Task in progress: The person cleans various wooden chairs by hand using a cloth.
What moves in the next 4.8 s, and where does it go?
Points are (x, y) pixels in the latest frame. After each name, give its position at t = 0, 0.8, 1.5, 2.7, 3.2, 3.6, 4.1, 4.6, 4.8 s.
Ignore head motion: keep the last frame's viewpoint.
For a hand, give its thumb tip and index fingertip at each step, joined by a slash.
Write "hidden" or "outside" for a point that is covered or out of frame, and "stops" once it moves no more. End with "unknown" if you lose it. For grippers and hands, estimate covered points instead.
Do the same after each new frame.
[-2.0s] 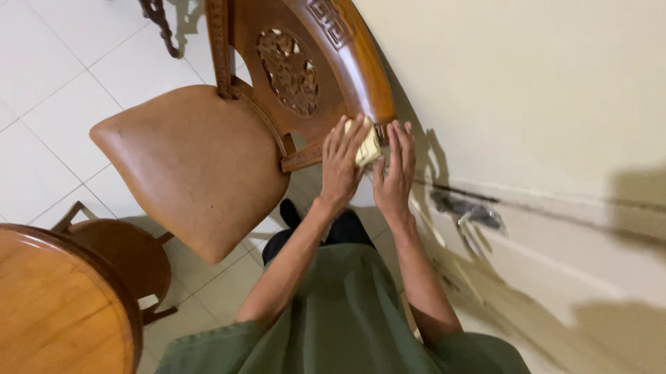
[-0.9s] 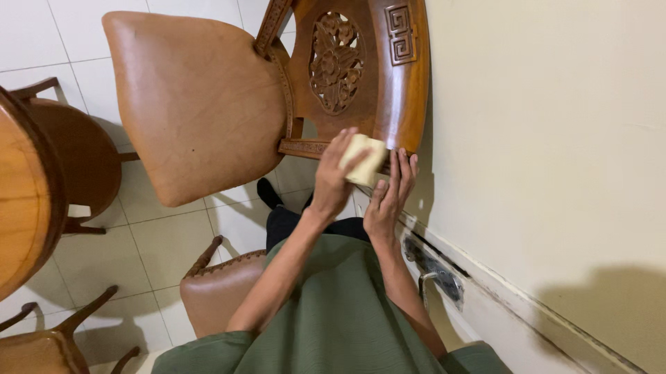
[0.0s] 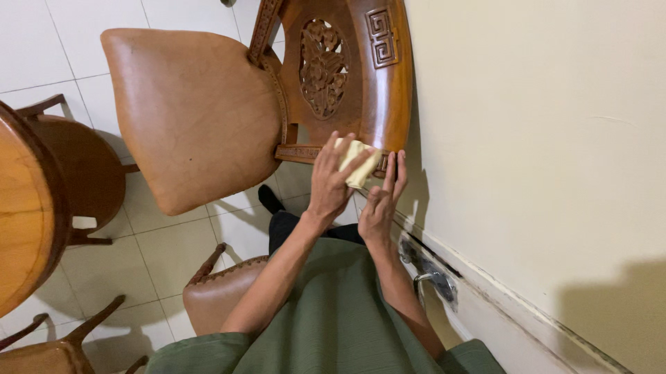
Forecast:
folded pale yellow cloth: (357, 163) (361, 160) (350, 160) (360, 160) (356, 157) (340, 152) (330, 148) stops
left hand: (370, 179)/(370, 152) (382, 177)/(384, 152) (364, 171)/(364, 148) (380, 175)/(381, 152) (372, 172)/(372, 149) (353, 166)/(353, 146) (342, 157)/(342, 137) (343, 164)/(343, 141) (341, 166)/(341, 144)
right hand: (379, 191)/(393, 154) (388, 194)/(398, 155) (385, 189)/(395, 156) (375, 184)/(385, 158) (368, 179)/(379, 156) (361, 181)/(375, 153) (357, 181)/(353, 154) (352, 180)/(353, 156) (351, 178)/(352, 156)

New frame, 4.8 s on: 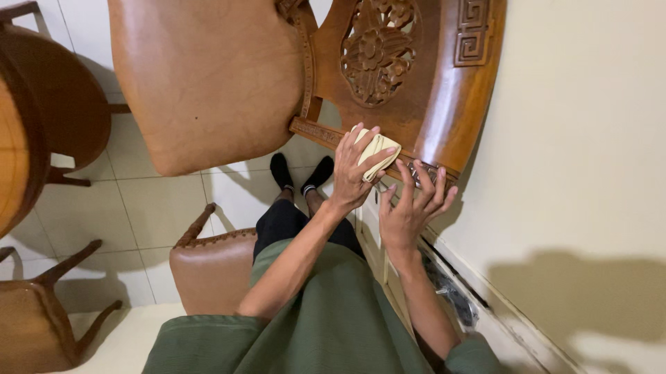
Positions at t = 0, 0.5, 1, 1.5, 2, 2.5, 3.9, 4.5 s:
folded pale yellow cloth: (376, 154) (351, 141) (345, 139) (331, 132) (310, 126) (302, 115) (302, 112) (322, 126)
left hand: (387, 173)/(392, 148) (359, 153)/(363, 132) (352, 152)/(357, 132) (334, 144)/(340, 127) (311, 132)/(305, 114) (305, 119)/(296, 108) (301, 121)/(298, 109) (322, 138)/(318, 119)
right hand: (393, 186)/(402, 164) (397, 192)/(385, 182) (357, 179)/(359, 159) (327, 179)/(327, 156) (308, 166)/(311, 145) (307, 162)/(310, 142) (307, 172)/(304, 154) (347, 193)/(338, 176)

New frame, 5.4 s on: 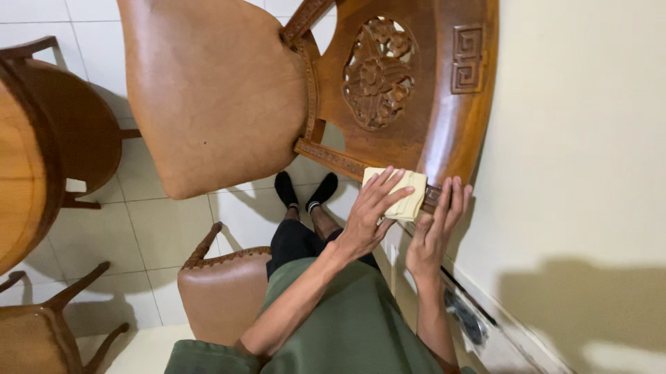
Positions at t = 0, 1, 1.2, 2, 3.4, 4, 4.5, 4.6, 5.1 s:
folded pale yellow cloth: (396, 193) (398, 200) (386, 204) (406, 201) (421, 206) (368, 182) (387, 195) (390, 195) (416, 223)
left hand: (394, 217)/(406, 189) (395, 214)/(422, 200) (379, 214)/(407, 207) (404, 221)/(431, 204) (417, 218)/(451, 201) (368, 191)/(367, 163) (386, 213)/(409, 184) (389, 215)/(413, 185) (419, 231)/(448, 219)
right hand: (428, 218)/(449, 179) (451, 235)/(450, 182) (449, 232)/(449, 180) (454, 236)/(456, 182) (482, 249)/(490, 192) (461, 239)/(478, 187) (453, 242)/(468, 203) (454, 244)/(468, 203) (463, 254)/(464, 203)

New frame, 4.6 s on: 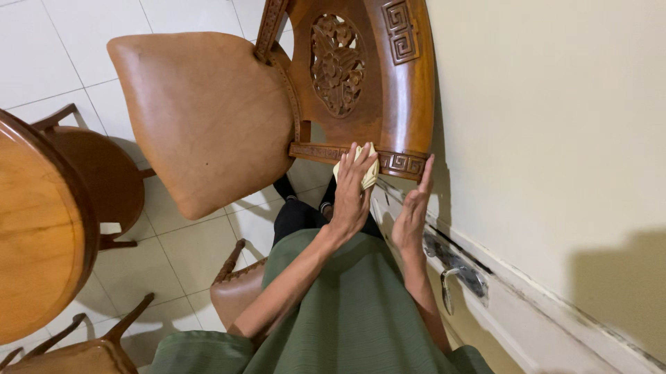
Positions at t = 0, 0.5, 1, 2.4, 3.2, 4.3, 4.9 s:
folded pale yellow cloth: (359, 166) (389, 187) (364, 161) (390, 162) (342, 151) (353, 160) (280, 155)
left hand: (365, 185)/(375, 152) (395, 195)/(414, 176) (380, 166)/(381, 145) (407, 174)/(376, 117) (350, 162)/(343, 139) (350, 168)/(352, 145) (286, 163)/(278, 151)
right hand: (418, 195)/(432, 159) (430, 204)/(430, 160) (427, 195)/(434, 154) (439, 191)/(435, 154) (438, 188)/(435, 152) (394, 177)/(405, 152) (330, 192)/(322, 180)

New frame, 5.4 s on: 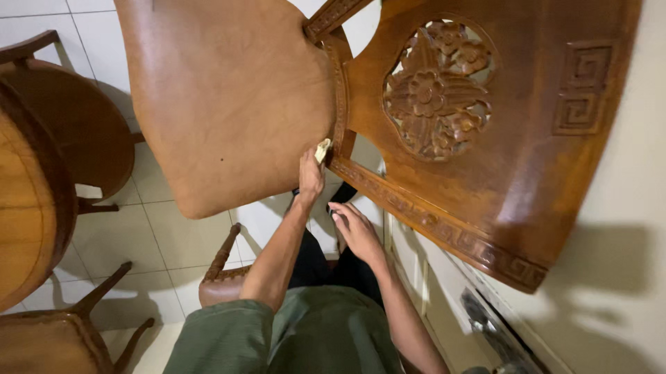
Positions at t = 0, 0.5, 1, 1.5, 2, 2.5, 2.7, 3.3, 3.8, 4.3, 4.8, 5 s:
folded pale yellow cloth: (323, 151) (334, 156) (352, 176) (389, 205) (414, 235) (295, 108) (311, 70) (330, 50) (338, 80) (328, 49) (330, 37) (337, 52)
left hand: (321, 161)/(318, 145) (334, 164)/(328, 149) (353, 186)/(352, 166) (387, 219)/(393, 197) (410, 247)/(419, 226) (304, 118)/(294, 102) (308, 92)/(305, 56) (321, 63)/(320, 26) (328, 87)/(332, 59) (318, 63)/(312, 32) (322, 44)/(315, 13) (325, 58)/(322, 28)
right hand: (334, 215)/(330, 204) (365, 235)/(358, 219) (464, 281)/(469, 256) (489, 275)/(501, 246) (475, 276)/(493, 248) (337, 177)/(336, 161) (333, 149)/(333, 135) (332, 152)/(335, 135) (331, 153)/(337, 138) (326, 104)/(342, 82) stops

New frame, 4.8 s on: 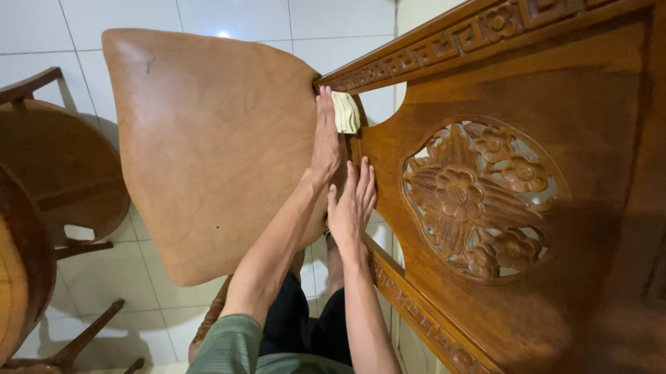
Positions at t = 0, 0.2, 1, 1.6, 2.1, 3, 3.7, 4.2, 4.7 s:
folded pale yellow cloth: (344, 112) (351, 128) (354, 158) (355, 188) (344, 213) (323, 112) (351, 153) (352, 141) (348, 159)
left hand: (335, 119)/(328, 88) (338, 133)/(335, 103) (347, 165)/(348, 135) (350, 191)/(356, 171) (342, 217)/(348, 194) (318, 125)/(308, 95) (341, 160)/(347, 131) (346, 148)/(362, 131) (349, 175)/(361, 161)
right hand: (333, 188)/(352, 162) (334, 188)/(355, 162) (347, 180)/(379, 162) (348, 188)/(380, 171) (357, 193)/(378, 176) (363, 185)/(374, 171) (367, 191)/(378, 176) (379, 197)/(383, 177) (380, 200)/(380, 179)

